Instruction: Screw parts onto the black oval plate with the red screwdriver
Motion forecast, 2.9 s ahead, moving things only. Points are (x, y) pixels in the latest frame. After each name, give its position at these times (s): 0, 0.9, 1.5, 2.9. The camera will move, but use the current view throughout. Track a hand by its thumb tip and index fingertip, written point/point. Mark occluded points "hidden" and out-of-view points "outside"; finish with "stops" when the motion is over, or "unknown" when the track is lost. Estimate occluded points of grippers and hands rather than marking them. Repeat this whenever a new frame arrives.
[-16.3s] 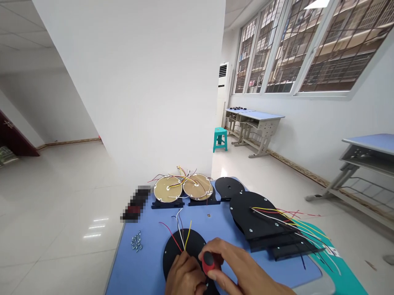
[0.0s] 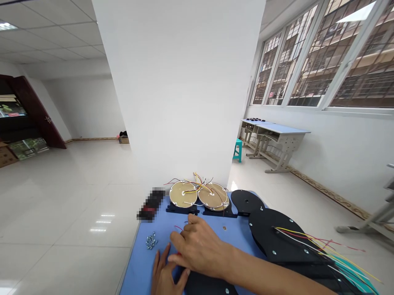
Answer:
red screwdriver: hidden (183, 249) (209, 234) (242, 257)
left hand: (185, 267)/(186, 254) (185, 269)/(186, 255) (169, 263)/(168, 255) (159, 261)/(164, 259)
right hand: (173, 261)/(177, 248) (175, 251)/(178, 245) (208, 235)/(203, 227) (236, 257)/(234, 242)

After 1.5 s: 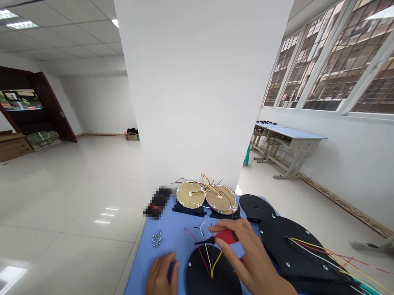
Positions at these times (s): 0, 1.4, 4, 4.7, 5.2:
red screwdriver: (222, 238) (257, 265) outside (218, 233) (212, 224)
left hand: (175, 261)/(174, 253) (164, 258)/(169, 257) (227, 261)/(235, 268) (202, 245)/(211, 241) (203, 248)/(211, 243)
right hand: (220, 238)/(215, 230) (250, 264)/(249, 248) (269, 283)/(258, 277) (216, 233)/(212, 229) (205, 223)/(206, 216)

